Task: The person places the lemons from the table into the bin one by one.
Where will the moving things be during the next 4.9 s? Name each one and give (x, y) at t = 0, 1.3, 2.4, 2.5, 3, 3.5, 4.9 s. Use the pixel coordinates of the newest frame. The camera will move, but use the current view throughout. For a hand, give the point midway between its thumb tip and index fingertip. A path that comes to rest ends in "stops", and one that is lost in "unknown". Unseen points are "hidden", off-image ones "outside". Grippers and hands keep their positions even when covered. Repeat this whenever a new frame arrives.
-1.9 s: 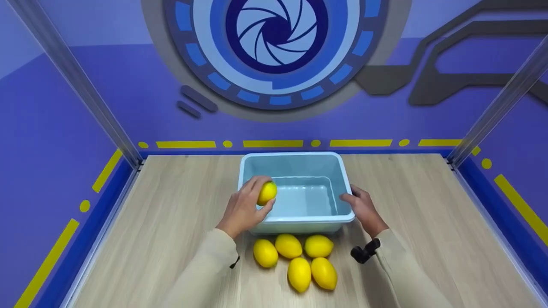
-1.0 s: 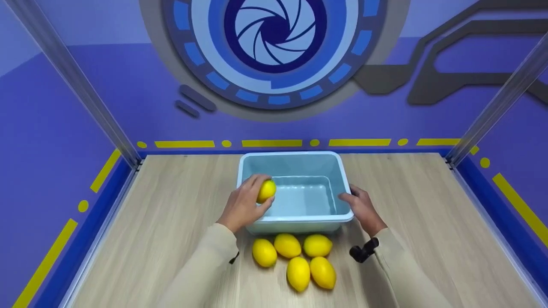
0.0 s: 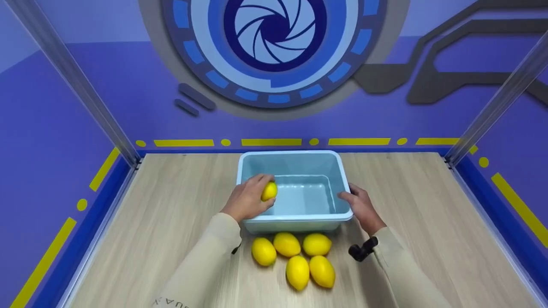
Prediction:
yellow lemon: (268, 191) (266, 196) (266, 197) (266, 197) (267, 198) (267, 200) (266, 205)
left hand: (279, 193) (278, 197) (278, 200) (278, 198) (277, 201) (277, 204) (275, 208)

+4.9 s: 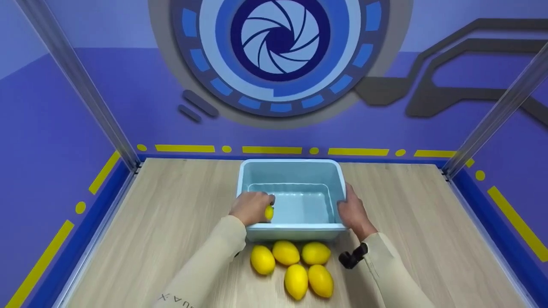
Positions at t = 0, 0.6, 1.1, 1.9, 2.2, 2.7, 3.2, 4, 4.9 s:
left hand: (275, 215) (275, 214) (277, 211) (278, 206) (279, 207) (280, 209) (281, 214) (287, 223) (296, 237)

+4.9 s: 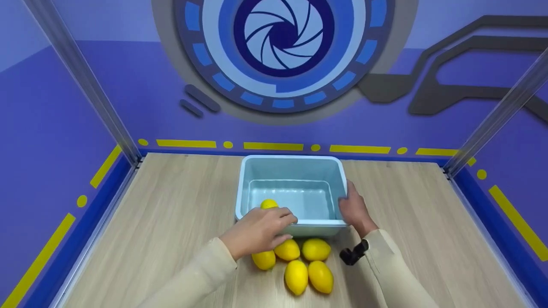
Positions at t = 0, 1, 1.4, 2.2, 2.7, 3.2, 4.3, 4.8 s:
left hand: (297, 233) (308, 244) (312, 248) (318, 256) (319, 259) (320, 262) (327, 272) (329, 276)

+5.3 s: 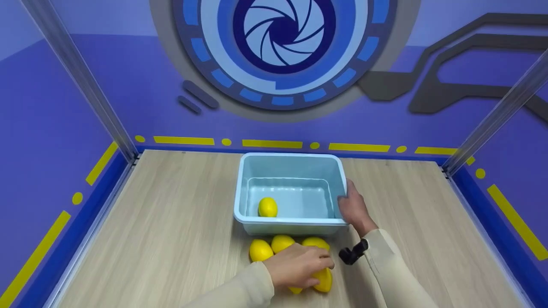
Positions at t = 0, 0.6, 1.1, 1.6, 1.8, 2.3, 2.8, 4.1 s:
yellow lemon: (321, 277) (321, 277) (322, 279) (322, 279) (323, 279) (323, 278) (322, 279) (324, 289)
left hand: (329, 278) (330, 280) (329, 282) (332, 284) (332, 283) (330, 282) (330, 283) (330, 296)

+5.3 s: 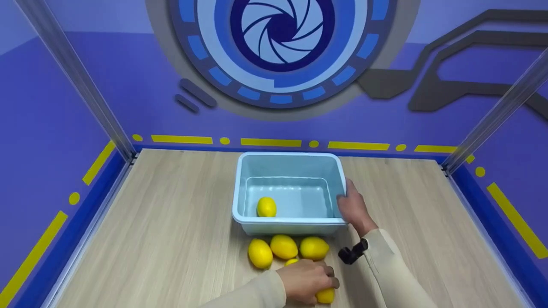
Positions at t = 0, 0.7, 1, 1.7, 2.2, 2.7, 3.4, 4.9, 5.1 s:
yellow lemon: (325, 291) (324, 290) (324, 289) (325, 288) (324, 286) (325, 285) (325, 283) (320, 278) (319, 277)
left hand: (328, 297) (328, 295) (329, 295) (333, 294) (333, 291) (333, 290) (333, 290) (329, 285) (329, 284)

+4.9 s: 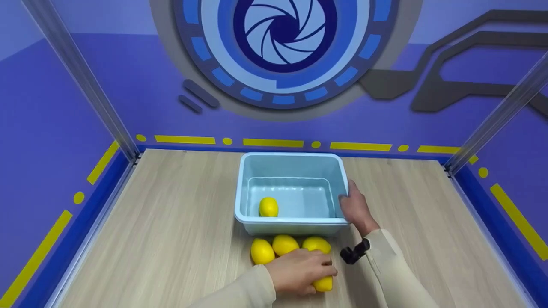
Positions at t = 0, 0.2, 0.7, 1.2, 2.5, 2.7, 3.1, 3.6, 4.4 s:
yellow lemon: (322, 278) (321, 277) (321, 276) (321, 274) (318, 265) (317, 263) (316, 260) (316, 257) (316, 253)
left hand: (331, 285) (331, 284) (329, 284) (328, 282) (326, 273) (325, 269) (324, 266) (324, 264) (322, 259)

